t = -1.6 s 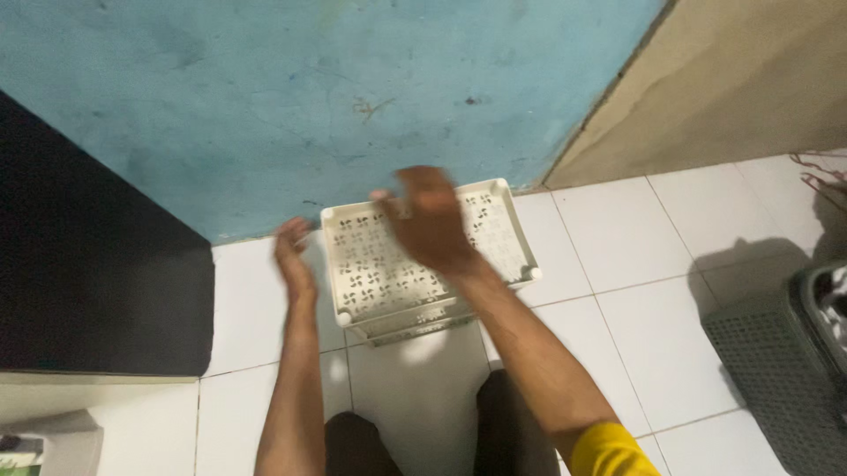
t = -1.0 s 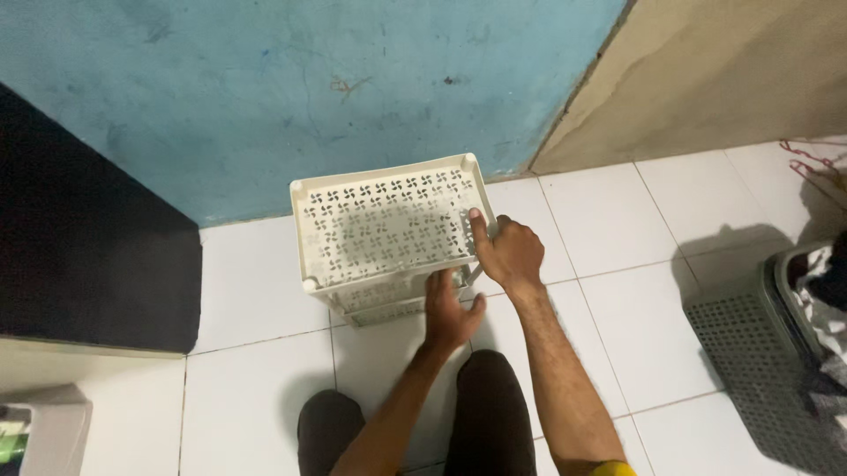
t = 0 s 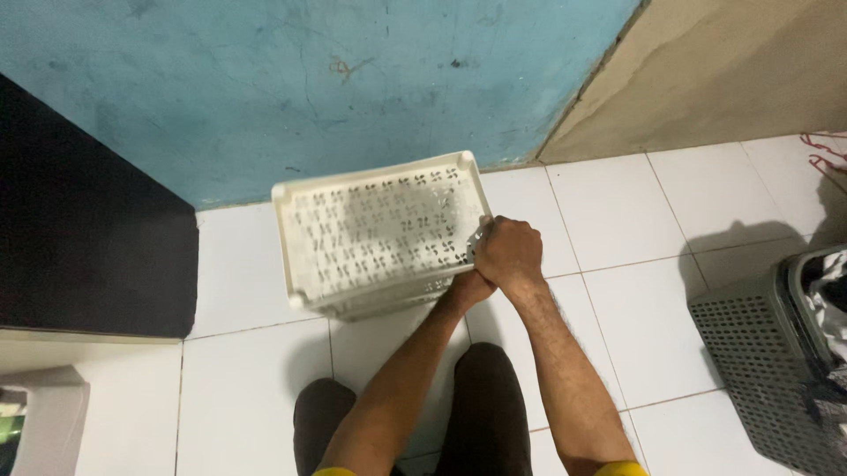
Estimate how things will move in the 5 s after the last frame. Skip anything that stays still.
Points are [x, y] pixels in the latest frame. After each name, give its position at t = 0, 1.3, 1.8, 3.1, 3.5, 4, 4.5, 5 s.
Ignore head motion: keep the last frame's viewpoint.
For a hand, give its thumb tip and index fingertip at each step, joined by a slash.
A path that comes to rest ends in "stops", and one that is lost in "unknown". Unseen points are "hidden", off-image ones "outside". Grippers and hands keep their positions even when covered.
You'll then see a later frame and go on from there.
cream perforated plastic tray: [384, 231] [385, 225] [391, 245] [360, 238] [358, 242] [358, 256] [358, 254] [362, 248]
cream plastic shelf rack: [390, 299] [381, 294] hidden [353, 314] [352, 321] [351, 323] stops
left hand: [508, 267]/[505, 248] [453, 219]/[445, 201] [448, 216]/[442, 200] [321, 345]/[280, 348] [281, 304]/[271, 290] [287, 305]/[288, 299] [285, 308]/[288, 302] [239, 315]/[245, 285]
right hand: [486, 220]/[493, 239] [453, 133]/[475, 167] [458, 148]/[468, 167] [416, 144]/[443, 172] [381, 174]/[419, 183] [295, 322]/[309, 323] [297, 320]/[312, 320] [256, 207]/[292, 198]

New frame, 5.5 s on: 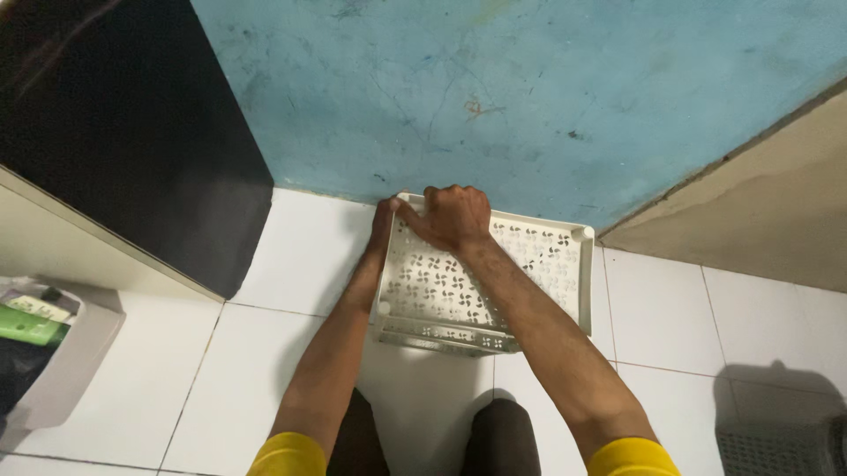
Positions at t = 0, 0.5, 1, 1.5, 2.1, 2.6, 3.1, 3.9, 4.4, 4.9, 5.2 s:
cream perforated plastic tray: [483, 268] [478, 274] [470, 271] [491, 264] [689, 253] [704, 393] [678, 351] [587, 330] [577, 333] stops
cream plastic shelf rack: [439, 336] [432, 339] [427, 336] [446, 319] [466, 301] [466, 301] [466, 301] [463, 304] stops
left hand: [401, 197]/[419, 201] [342, 251]/[374, 243] [368, 299]/[390, 295] [374, 304]/[395, 295] [399, 310]/[374, 286] outside/[682, 423] [644, 409]/[633, 359] [498, 366]/[487, 332] [497, 353]/[481, 335] [516, 367]/[503, 315] [523, 353]/[521, 311]
right hand: [392, 204]/[433, 218] [393, 198]/[436, 225] [373, 271]/[409, 261] [384, 315]/[408, 311] [617, 260]/[641, 289] [671, 331]/[686, 372] [701, 466]/[669, 467] [593, 379]/[592, 371] [583, 369]/[579, 377] [586, 364]/[579, 350] [537, 342]/[538, 339]

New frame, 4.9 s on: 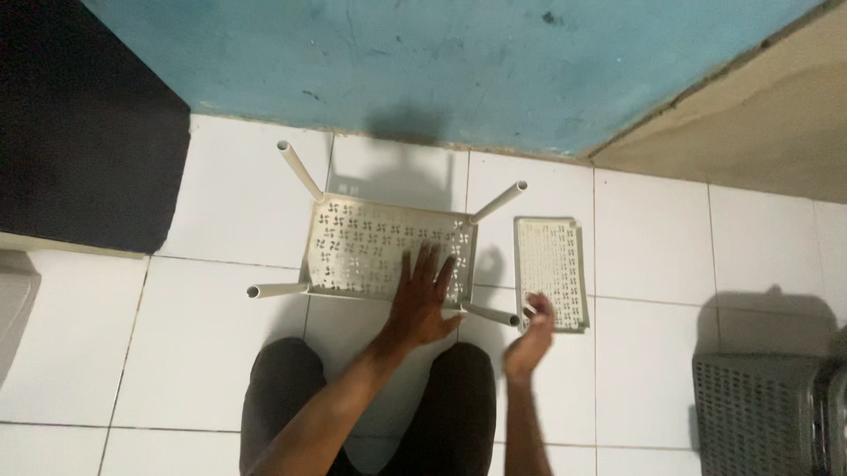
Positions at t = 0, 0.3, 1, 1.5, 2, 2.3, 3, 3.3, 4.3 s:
cream plastic tube: [492, 315] [492, 315] [497, 310] [501, 304] [562, 300] [515, 273] [515, 255] [509, 270] [509, 270]
left hand: [460, 318]/[448, 260] [473, 300]/[471, 254] [478, 308]/[471, 260] [470, 308]/[471, 258] [470, 314]/[474, 262] [467, 312]/[471, 259] [466, 308]/[468, 254] [464, 311]/[465, 252] [451, 322]/[441, 226]
right hand: [542, 312]/[539, 294] [474, 298]/[478, 293] [476, 301]/[497, 291] [486, 277]/[477, 297] [562, 296]/[552, 276] [516, 283]/[522, 278] [510, 272]/[526, 273] [514, 256]/[524, 259] [484, 193]/[483, 219]

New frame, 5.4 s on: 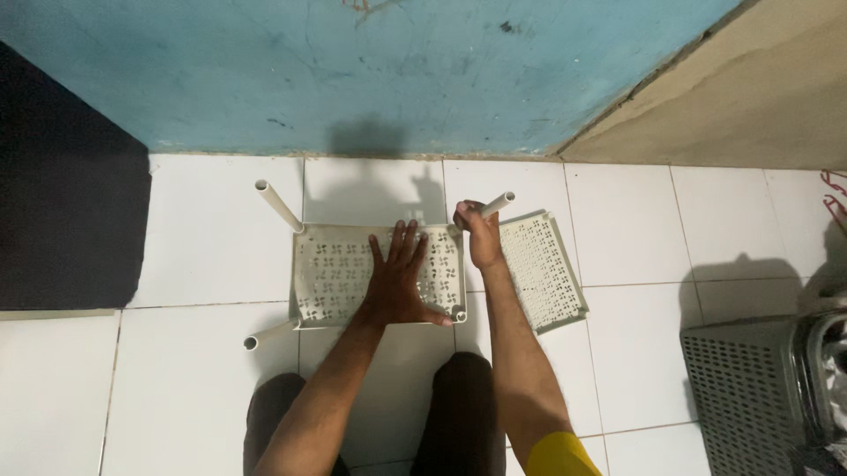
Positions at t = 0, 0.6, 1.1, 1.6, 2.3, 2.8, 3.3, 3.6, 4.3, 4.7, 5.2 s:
cream plastic tube: [486, 212] [483, 207] [484, 205] [545, 184] [495, 270] [485, 283] stops
left hand: [448, 328]/[419, 237] [447, 328]/[418, 237] [447, 328]/[418, 236] [444, 330]/[419, 236] [443, 330]/[417, 236] [441, 323]/[412, 235] [367, 284]/[325, 245] stops
right hand: [458, 203]/[464, 218] [467, 217]/[473, 213] [463, 218]/[471, 219] [519, 212]/[525, 207] [481, 300]/[495, 303] [505, 271]/[508, 281] [297, 244]/[318, 220] [249, 224]/[278, 221] [240, 219]/[264, 200] [245, 202]/[279, 220] [265, 222]/[286, 214]

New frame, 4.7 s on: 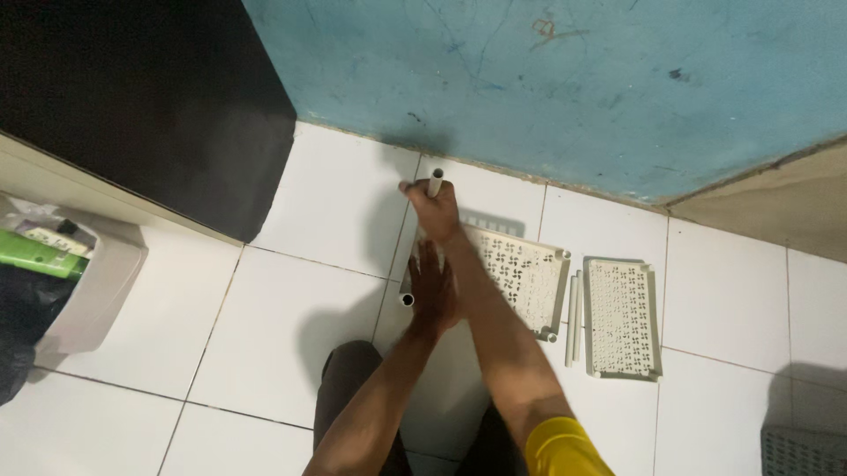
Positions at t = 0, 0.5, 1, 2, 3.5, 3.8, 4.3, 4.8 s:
cream plastic tube: [433, 196] [435, 194] [435, 197] [576, 323] stops
left hand: [476, 293]/[447, 243] [476, 290]/[448, 242] [479, 292]/[450, 243] [484, 304]/[458, 250] [477, 325]/[447, 271] stops
right hand: [407, 180]/[426, 204] [419, 201]/[437, 200] [415, 207]/[436, 197] [573, 344]/[578, 340] [370, 284]/[386, 282] [367, 271]/[379, 277] [376, 284]/[394, 279] [382, 293]/[397, 284]

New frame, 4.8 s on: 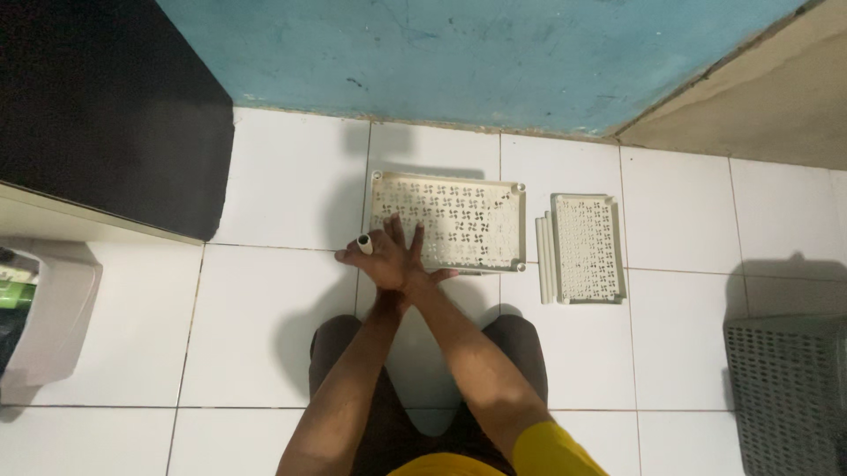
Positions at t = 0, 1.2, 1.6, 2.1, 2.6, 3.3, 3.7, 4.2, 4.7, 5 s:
cream plastic tube: [367, 249] [358, 258] [364, 251] [593, 210] [537, 256] [534, 248] [533, 246] [514, 274] stops
left hand: [449, 275]/[406, 223] [453, 275]/[414, 226] [452, 278]/[418, 225] [455, 274]/[418, 221] [457, 275]/[422, 222] [459, 277]/[420, 225] [452, 274]/[411, 224] [356, 283]/[334, 259] [374, 262]/[367, 245] [382, 260]/[373, 252]
right hand: [342, 258]/[357, 247] [345, 252]/[356, 244] [337, 247]/[351, 255] [574, 241]/[577, 232] [531, 274]/[540, 276] [527, 269]/[539, 273] [536, 261]/[542, 269] [470, 277]/[480, 268] [347, 274]/[371, 260] [347, 260]/[366, 259]

